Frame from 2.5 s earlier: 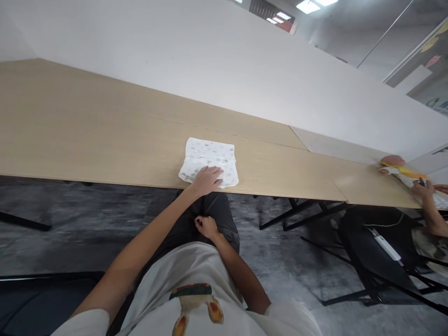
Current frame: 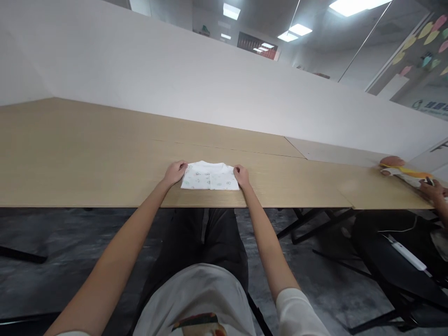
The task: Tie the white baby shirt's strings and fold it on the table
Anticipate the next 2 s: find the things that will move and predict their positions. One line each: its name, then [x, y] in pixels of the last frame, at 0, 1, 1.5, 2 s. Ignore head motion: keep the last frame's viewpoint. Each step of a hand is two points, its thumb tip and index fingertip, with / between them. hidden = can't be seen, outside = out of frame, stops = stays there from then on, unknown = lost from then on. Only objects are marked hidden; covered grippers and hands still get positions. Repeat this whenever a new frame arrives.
white patterned baby shirt: [209, 176] [210, 179] [215, 146] [203, 175]
left hand: [187, 165]/[189, 168] [191, 169]/[191, 171] [183, 121]/[185, 123] [187, 143]/[182, 142]
right hand: [236, 170]/[232, 169] [233, 172]/[232, 172] [254, 133]/[257, 138] [239, 150]/[244, 152]

